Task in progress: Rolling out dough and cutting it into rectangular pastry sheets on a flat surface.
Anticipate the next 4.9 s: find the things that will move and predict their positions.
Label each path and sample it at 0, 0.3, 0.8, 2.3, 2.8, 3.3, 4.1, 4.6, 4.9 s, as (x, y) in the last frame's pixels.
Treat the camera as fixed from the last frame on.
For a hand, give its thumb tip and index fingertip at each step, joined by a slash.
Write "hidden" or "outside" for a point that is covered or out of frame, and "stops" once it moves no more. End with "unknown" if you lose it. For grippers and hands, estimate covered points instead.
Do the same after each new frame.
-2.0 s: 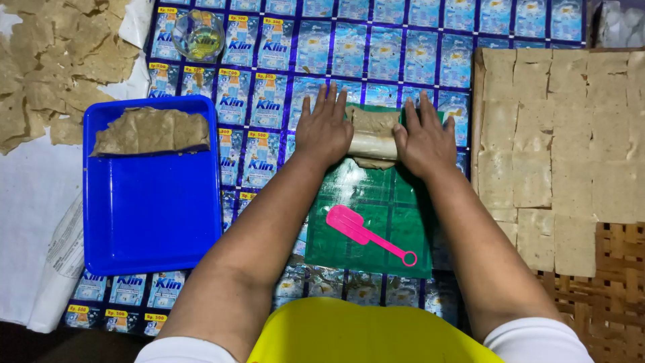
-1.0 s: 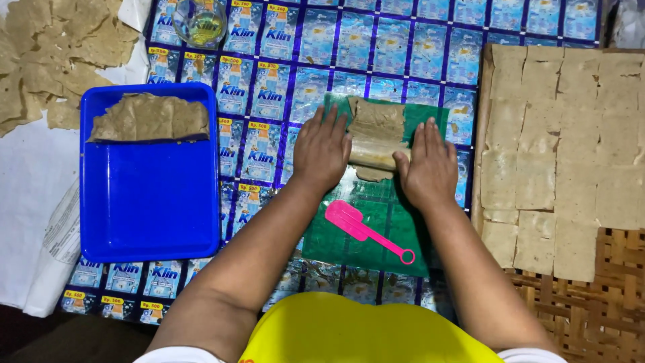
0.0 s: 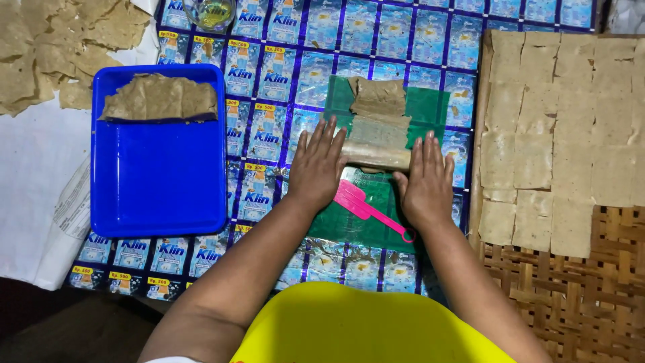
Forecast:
wooden rolling pin: (376, 156) (375, 163) (380, 125) (374, 166) (376, 155) (368, 181) (380, 130) (366, 170) (370, 170)
left hand: (345, 158)/(344, 129) (348, 169)/(345, 136) (359, 89)/(348, 62) (348, 150)/(343, 124) (351, 132)/(343, 107) (337, 189)/(335, 158) (347, 86)/(334, 52) (335, 182)/(332, 151) (344, 178)/(337, 144)
right hand: (394, 174)/(418, 140) (391, 187)/(418, 154) (405, 104)/(429, 78) (400, 159)/(423, 131) (401, 140)/(426, 116) (393, 195)/(419, 165) (415, 74)/(441, 44) (390, 183)/(415, 152) (387, 200)/(410, 172)

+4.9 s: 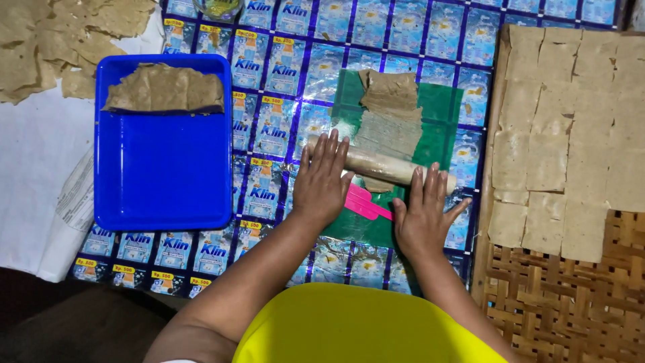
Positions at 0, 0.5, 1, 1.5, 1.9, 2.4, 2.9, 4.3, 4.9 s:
wooden rolling pin: (379, 166) (393, 110) (387, 146) (368, 150) (311, 131) stops
pink plastic spatula: (372, 208) (372, 208) (372, 208) (367, 222) (386, 240) (467, 154) (451, 125) (433, 161) (433, 178)
left hand: (353, 174)/(346, 140) (370, 63)/(356, 27) (368, 153)/(357, 115) (337, 194)/(321, 172) (318, 172)/(294, 155) (314, 171)/(305, 140) (362, 206)/(370, 182) (369, 215)/(377, 191) (372, 212)/(381, 189)
right hand: (395, 197)/(419, 169) (425, 83)/(446, 55) (403, 165)/(428, 131) (378, 245)/(369, 227) (396, 240)/(392, 226) (467, 157)/(466, 150) (443, 125)/(450, 125) (427, 163)/(435, 161) (428, 179)/(434, 177)

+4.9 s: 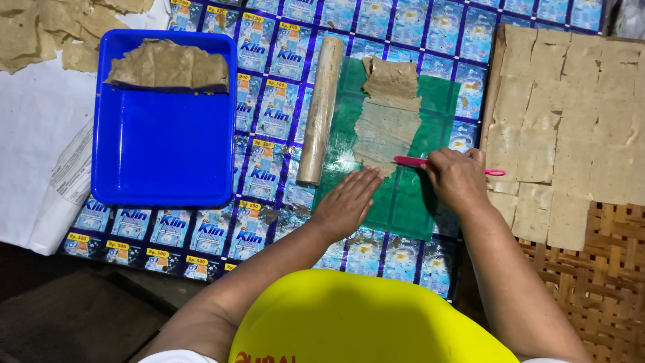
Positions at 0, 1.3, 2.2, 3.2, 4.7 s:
pink plastic spatula: (436, 165) (453, 171) (409, 194) (413, 156) (377, 186)
small dough end scrap: hidden (380, 161) (370, 209) stops
left hand: (372, 200)/(382, 177) (378, 162)/(376, 159) (373, 190)/(374, 162) (373, 186)/(373, 159) (365, 187)/(370, 164)
right hand: (427, 169)/(433, 167) (451, 171)/(447, 166) (408, 194)/(418, 195) (412, 156)/(421, 155) (374, 184)/(381, 183)

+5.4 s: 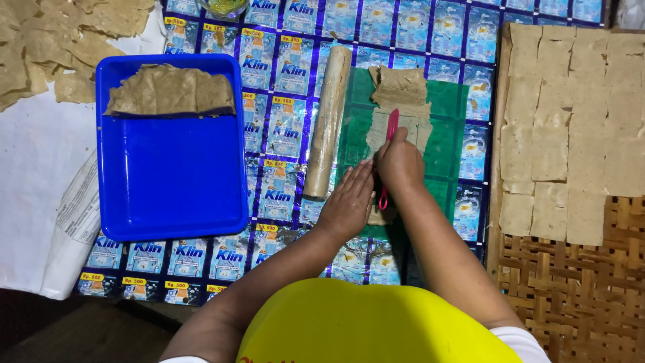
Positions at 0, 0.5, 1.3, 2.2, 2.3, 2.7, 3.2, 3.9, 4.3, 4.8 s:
pink plastic spatula: (389, 147) (447, 187) (460, 107) (470, 88) (471, 85) (431, 101) (437, 137) (440, 151) (427, 152) (417, 156)
large piece of tan dough: (400, 109) (400, 109) (399, 94) (396, 94) (396, 94) (394, 90) (404, 84) stops
left hand: (372, 193)/(374, 170) (371, 192)/(373, 170) (370, 192)/(374, 171) (368, 193)/(373, 172) (369, 193)/(374, 173) (369, 193)/(374, 172) (368, 192)/(374, 171) (369, 191)/(374, 171) (367, 175)/(368, 151) (356, 130)/(376, 138)
right hand: (389, 144)/(397, 143) (453, 200)/(445, 175) (454, 100)/(464, 104) (460, 105)/(464, 100) (471, 97)/(472, 88) (429, 109)/(435, 107) (445, 149)/(435, 133) (439, 153)/(441, 161) (428, 154)/(429, 163) (423, 163)/(419, 158)

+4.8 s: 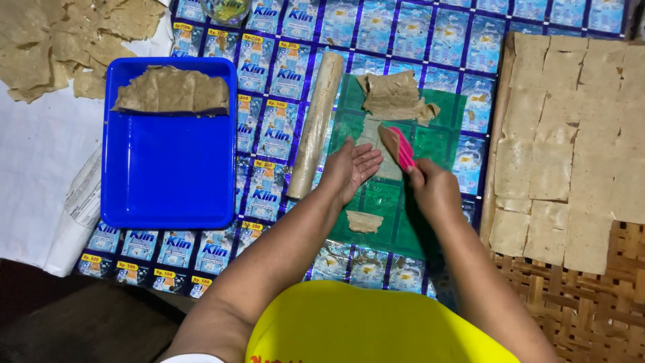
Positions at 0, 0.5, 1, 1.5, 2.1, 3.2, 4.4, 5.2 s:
pink plastic spatula: (408, 164) (430, 175) (443, 162) (443, 162) (443, 162) (443, 162) (400, 220) (447, 119)
large piece of tan dough: (393, 96) (393, 96) (393, 96) (393, 96) (393, 96) (393, 96) (393, 96) (400, 83)
rectangular pastry sheet: (389, 151) (371, 166) (385, 203) (448, 221) outside outside (634, 228) (634, 228)
small dough end scrap: (364, 222) (364, 222) (364, 222) (364, 222) (364, 222) (364, 222) (374, 195) hidden
left hand: (346, 136)/(368, 145) (328, 147)/(359, 151) (370, 146)/(383, 180) (415, 159)/(430, 190) (451, 233)/(459, 207) (444, 230)/(449, 204) (364, 201)/(363, 186) (394, 76)/(390, 54)
right hand: (411, 172)/(409, 167) (428, 194)/(439, 170) (437, 177)/(400, 175) (496, 212)/(462, 204) outside outside (413, 226)/(400, 216) (452, 124)/(448, 118)

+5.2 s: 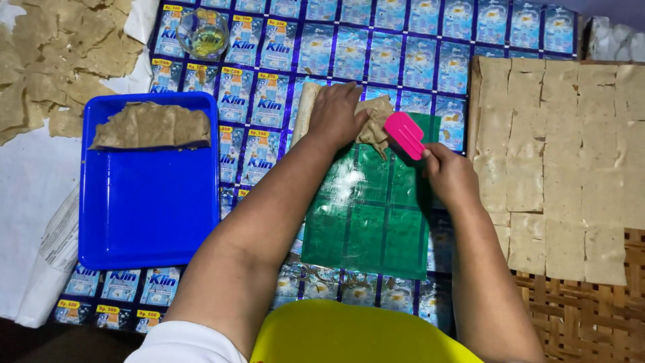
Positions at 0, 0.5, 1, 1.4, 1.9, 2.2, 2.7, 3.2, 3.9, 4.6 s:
wooden rolling pin: (302, 126) (302, 126) (302, 126) (302, 126) (304, 152) (371, 149) (374, 146) (373, 151) (371, 157) (375, 146)
pink plastic spatula: (419, 151) (441, 172) (398, 167) (394, 169) (349, 235) stops
large piece of tan dough: (372, 119) (378, 141) (372, 141) (373, 142) (372, 140) (372, 140) (375, 138) (376, 137) (374, 135) (374, 129)
left hand: (367, 112)/(361, 91) (368, 152)/(365, 140) (366, 158)/(370, 138) (362, 157)/(372, 137) (290, 192)/(281, 162) (339, 172)/(353, 139) (355, 125)/(340, 130) (346, 129)/(337, 131) (343, 133)/(339, 111) (340, 122)/(339, 89)
right hand: (426, 156)/(422, 149) (444, 184)/(443, 170) (402, 190)/(390, 162) (398, 194)/(388, 167) (361, 236)/(354, 223) (396, 142)/(410, 134) (404, 128)/(410, 143) (403, 133)/(409, 138) (401, 146)/(413, 122) (402, 123)/(416, 96)

